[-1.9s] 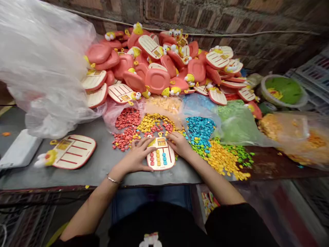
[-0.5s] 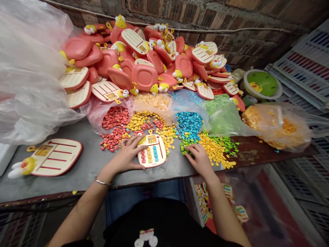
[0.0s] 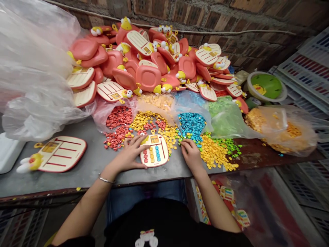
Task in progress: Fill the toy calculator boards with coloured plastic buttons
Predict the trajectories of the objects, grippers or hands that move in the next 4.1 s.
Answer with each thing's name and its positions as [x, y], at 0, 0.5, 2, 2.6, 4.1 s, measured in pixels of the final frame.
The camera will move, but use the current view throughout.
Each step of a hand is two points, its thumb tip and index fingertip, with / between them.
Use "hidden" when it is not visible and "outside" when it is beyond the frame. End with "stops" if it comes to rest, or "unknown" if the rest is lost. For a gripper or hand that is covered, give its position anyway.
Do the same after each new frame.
green plastic button: [181, 142] [161, 138] [162, 145] [165, 158] [165, 158]
right hand: [183, 146]/[178, 144] [160, 138]/[160, 142] [162, 142]/[159, 145] [170, 140]/[167, 139] [162, 137]/[160, 139]

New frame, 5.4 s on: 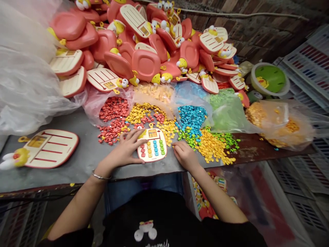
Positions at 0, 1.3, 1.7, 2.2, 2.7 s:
right hand: [175, 148]/[171, 151] [157, 131]/[158, 132] [157, 132]/[157, 133] [157, 133]/[156, 130] [156, 132]/[157, 130]

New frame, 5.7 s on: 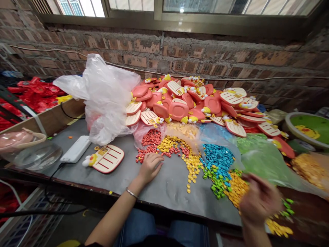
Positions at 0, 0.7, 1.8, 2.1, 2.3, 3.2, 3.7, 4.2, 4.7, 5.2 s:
cream and pink toy calculator board: [160, 110] [161, 109] [175, 179] [175, 176] [175, 176] [175, 180] [177, 177] stops
red plastic button: hidden hidden hidden hidden hidden [169, 171] [168, 187] stops
red plastic button: hidden hidden hidden hidden hidden hidden hidden [185, 165] [185, 173] [177, 171]
left hand: [162, 162]/[165, 161] [158, 161]/[162, 159] [169, 195]/[173, 166] [169, 194]/[171, 166] [169, 193]/[171, 164] [170, 197]/[170, 163] [170, 196]/[171, 164] [169, 195]/[171, 168] [170, 194]/[171, 168] [171, 195]/[171, 161]
right hand: [230, 166]/[226, 163] [157, 116]/[161, 113] [182, 159]/[182, 160] [183, 165]/[182, 167] [184, 166]/[181, 168] [169, 171]/[168, 167] [185, 157]/[184, 157] [186, 165]/[185, 167] [186, 173]/[184, 176] [177, 170]/[176, 167]

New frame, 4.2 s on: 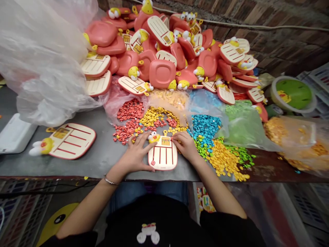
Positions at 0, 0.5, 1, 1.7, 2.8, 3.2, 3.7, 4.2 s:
red plastic button: [172, 139] [172, 147] [164, 146] [155, 159] stops
red plastic button: hidden hidden hidden hidden [172, 139] [172, 146] [155, 154] [155, 155]
left hand: [155, 170]/[157, 144] [156, 170]/[157, 143] [156, 171]/[156, 137] stops
right hand: [173, 140]/[172, 142] [173, 148]/[171, 151] [164, 146]/[162, 143] [173, 126]/[171, 126] [173, 140]/[171, 143] [174, 147]/[172, 150] [157, 157]/[153, 150] [174, 133]/[171, 135]

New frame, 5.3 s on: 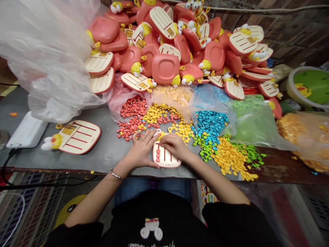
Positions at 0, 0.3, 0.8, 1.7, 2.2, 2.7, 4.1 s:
yellow plastic button: hidden hidden hidden [164, 142] [164, 159] stops
yellow plastic button: hidden hidden hidden hidden hidden [176, 130] [164, 154]
right hand: [160, 144]/[159, 146] [162, 141]/[161, 139] [164, 114]/[161, 115] [167, 145]/[164, 140] [156, 122]/[155, 123] [173, 130]/[171, 131] [162, 144]/[161, 147]

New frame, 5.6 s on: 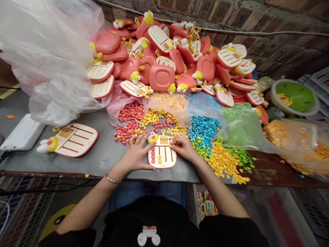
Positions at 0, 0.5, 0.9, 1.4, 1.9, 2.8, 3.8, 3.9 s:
cream and pink toy calculator board: [162, 152] [161, 151] [161, 152] [162, 151] [162, 151] [162, 151] [164, 143] [164, 143]
yellow plastic button: [170, 144] [165, 145] [156, 152] [161, 150] stops
yellow plastic button: hidden hidden hidden hidden hidden [169, 142] [161, 141] [161, 141]
left hand: [156, 169]/[156, 143] [155, 168]/[155, 142] [155, 168]/[155, 143] [155, 168]/[155, 142] [156, 168]/[156, 142] [156, 167]/[156, 142] [157, 156]/[160, 134] [157, 157]/[161, 135]
right hand: [169, 144]/[172, 146] [163, 144]/[168, 147] [157, 153]/[161, 153] [158, 119]/[154, 121] [161, 119]/[157, 120] [170, 143]/[167, 144] [189, 135]/[187, 137] [186, 134]/[184, 135]

